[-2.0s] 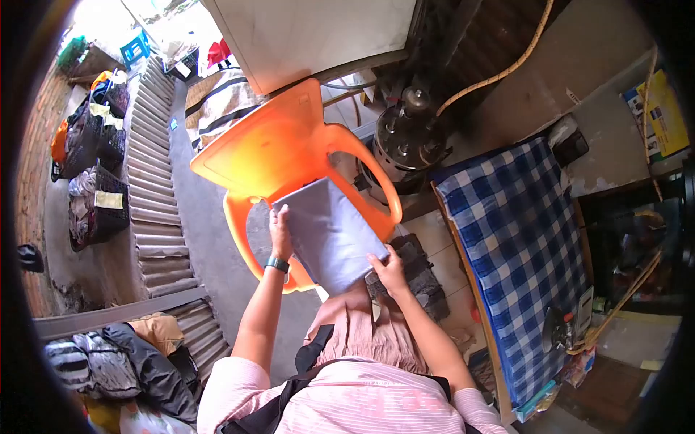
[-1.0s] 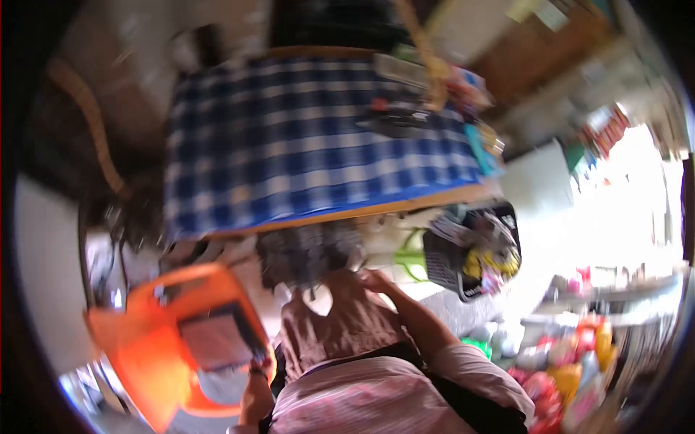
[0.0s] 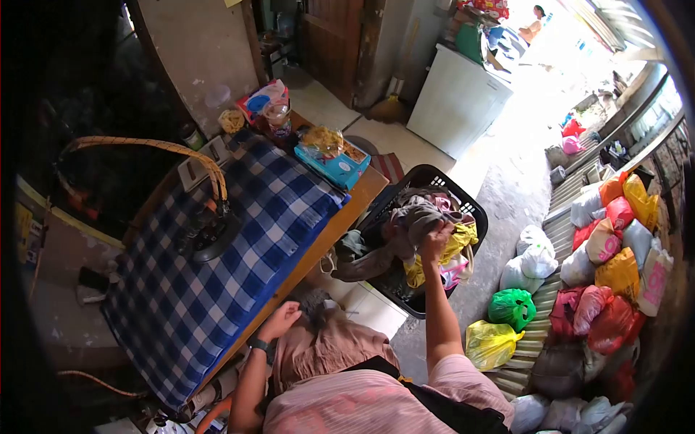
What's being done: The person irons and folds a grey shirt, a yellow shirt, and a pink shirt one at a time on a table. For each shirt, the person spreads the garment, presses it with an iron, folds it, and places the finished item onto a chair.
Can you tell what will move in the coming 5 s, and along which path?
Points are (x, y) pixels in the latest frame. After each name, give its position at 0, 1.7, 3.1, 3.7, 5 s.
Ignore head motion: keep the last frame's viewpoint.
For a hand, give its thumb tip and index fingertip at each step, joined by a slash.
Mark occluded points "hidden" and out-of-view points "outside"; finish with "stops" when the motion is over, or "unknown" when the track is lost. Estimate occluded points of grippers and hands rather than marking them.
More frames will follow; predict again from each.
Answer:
grey long-sleeved shirt: (413, 230) (151, 321) (195, 336) (107, 313) (162, 302)
left hand: (300, 311)/(299, 304) (139, 385)/(140, 377) (162, 315)/(159, 315) (57, 319)/(51, 306) (156, 373)/(164, 378)
right hand: (435, 220)/(439, 218) (216, 253)/(209, 242) (188, 297)/(188, 289) (188, 246)/(176, 224) (188, 227)/(170, 219)

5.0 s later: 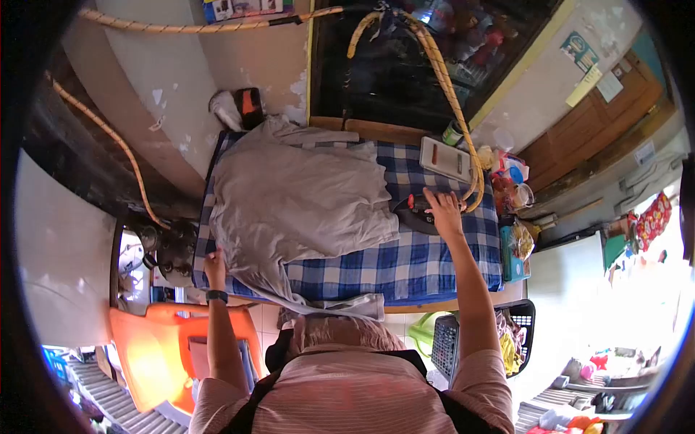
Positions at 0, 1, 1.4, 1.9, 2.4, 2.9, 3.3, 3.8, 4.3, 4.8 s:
grey long-sleeved shirt: (299, 203) (299, 218) (298, 222) (300, 218) (309, 210) (313, 220) (310, 204) (313, 203) (313, 215) (304, 220)
black steam iron: (421, 214) (436, 208) stops
left hand: (220, 244)/(219, 252) (232, 295)/(237, 299) (228, 278)/(221, 282) (243, 247)/(235, 234) (230, 162)/(223, 163) (263, 157)/(267, 146) (288, 152)/(286, 141) (299, 237)/(293, 216) (376, 223)/(375, 202) (394, 224)/(393, 201)
right hand: (429, 206)/(426, 186) (407, 253)/(411, 261) (401, 263)/(411, 272) (368, 257)/(371, 244) (367, 148)/(375, 154) (381, 139)/(385, 139) (379, 139)/(390, 124) (411, 248)/(420, 251) (415, 265)/(420, 264) (423, 258)/(430, 241)

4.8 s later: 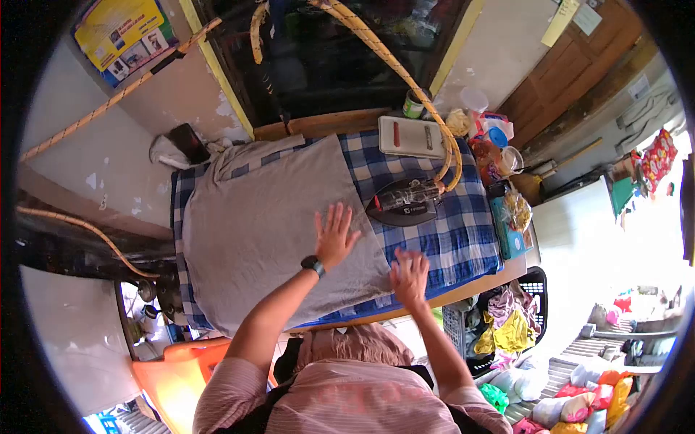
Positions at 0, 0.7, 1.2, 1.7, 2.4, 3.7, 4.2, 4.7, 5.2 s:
grey long-sleeved shirt: (280, 230) (280, 230) (280, 230) (271, 232) (264, 236) (264, 236) (264, 236) (277, 246) (257, 247)
black steam iron: (403, 202) (393, 195) (354, 302) (294, 315) (219, 316) (274, 243) (293, 234) (423, 201) (423, 201)
left hand: (358, 230)/(351, 206) (303, 325)/(298, 304) (279, 338)/(269, 319) (202, 315)/(200, 320) (178, 238)/(174, 234) (212, 319)/(203, 324) (210, 322)/(209, 335) (289, 364)/(282, 362) (186, 326)/(191, 317)
right hand: (396, 264)/(399, 245) (383, 188)/(393, 182) (357, 312)/(341, 290) (288, 325)/(279, 301) (213, 327)/(206, 306) (258, 244)/(273, 228) (280, 228)/(301, 224) (385, 272)/(381, 255) (375, 246)/(371, 241)

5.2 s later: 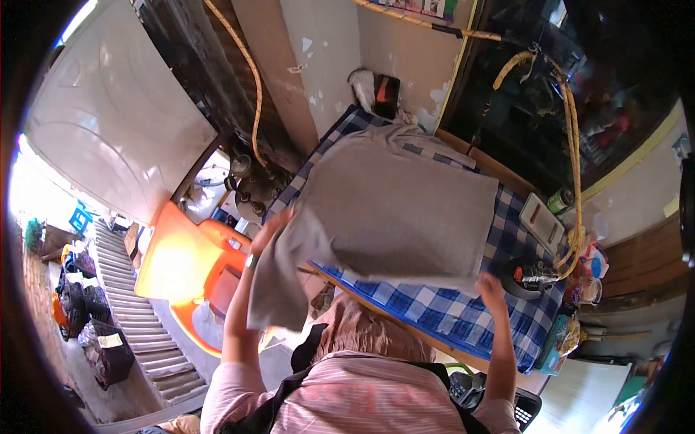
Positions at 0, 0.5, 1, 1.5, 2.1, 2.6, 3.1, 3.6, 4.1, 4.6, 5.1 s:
grey long-sleeved shirt: (391, 212) (400, 201) (395, 227) (391, 226) (383, 214) (390, 220) (398, 224) (405, 224) (401, 221) (383, 235) (388, 244)
left hand: (285, 215)/(296, 213) (316, 196)/(304, 194) (302, 212)/(294, 213) (323, 224)/(327, 203) (318, 218)/(313, 195) (314, 217)/(313, 207) (354, 238)/(368, 225) (352, 157)/(347, 152) (370, 146)/(364, 143) (317, 186)/(310, 191) (322, 175)/(317, 171)
right hand: (477, 281)/(475, 276) (477, 241)/(480, 252) (476, 287)/(480, 285) (441, 261)/(444, 250) (399, 184)/(405, 188) (476, 207)/(485, 205) (441, 261)/(453, 246) (492, 223)/(504, 221) (487, 210)/(489, 203) (476, 277)/(480, 264) (477, 282)/(474, 264)

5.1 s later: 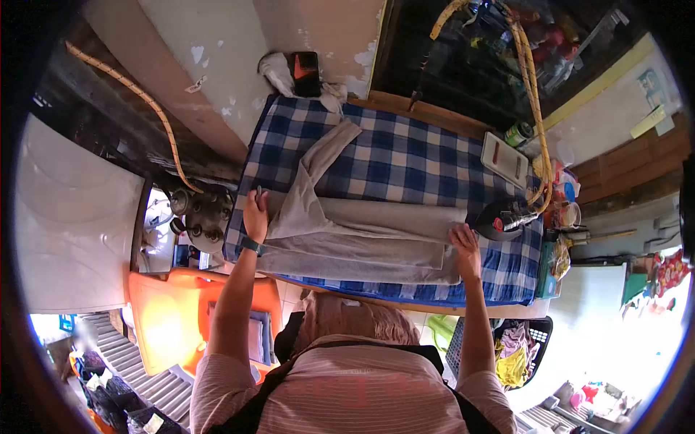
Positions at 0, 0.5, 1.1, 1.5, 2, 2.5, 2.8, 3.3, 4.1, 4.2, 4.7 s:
black steam iron: (503, 220) (503, 220) (503, 220) (503, 220) (503, 220) (503, 220) (503, 220) (503, 220) (502, 222) (499, 220) (446, 215)
left hand: (264, 189)/(257, 186) (301, 167)/(290, 159) (308, 269)/(303, 271) (304, 228)/(294, 231) (293, 237)/(288, 232) (286, 243)/(282, 230) (287, 226)/(284, 224) (331, 238)/(339, 225) (324, 254)/(309, 255) (326, 254)/(312, 255) (263, 211)/(256, 210)
right hand: (459, 244)/(452, 227) (441, 236)/(451, 220) (363, 275)/(343, 259) (357, 303)/(356, 286) (446, 243)/(448, 244) (460, 232)/(459, 240) (435, 240)/(440, 249) (441, 232)/(447, 237) (517, 225)/(509, 198) (513, 223)/(503, 199) (448, 207)/(452, 211)

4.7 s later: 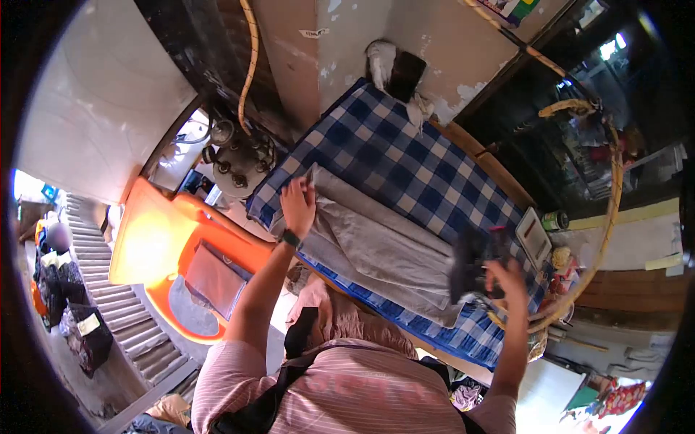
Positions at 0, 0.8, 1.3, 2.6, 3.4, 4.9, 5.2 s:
grey long-sleeved shirt: (375, 247) (375, 247) (373, 243) (377, 277) (377, 277) (404, 283) (454, 297)
black steam iron: (476, 266) (480, 287) (502, 299) (498, 304) (367, 241) (511, 360) (511, 360)
left hand: (314, 184)/(307, 181) (322, 163)/(314, 157) (422, 263)/(423, 236) (318, 244)/(315, 247) (326, 252)/(317, 254) (363, 238)/(386, 235) (379, 194)/(426, 193)
right hand: (484, 261)/(485, 266) (491, 277)/(490, 282) (458, 280)/(471, 279) (509, 311)/(513, 288) (370, 227)/(379, 223) (417, 304)/(433, 288) (428, 356)/(422, 347)

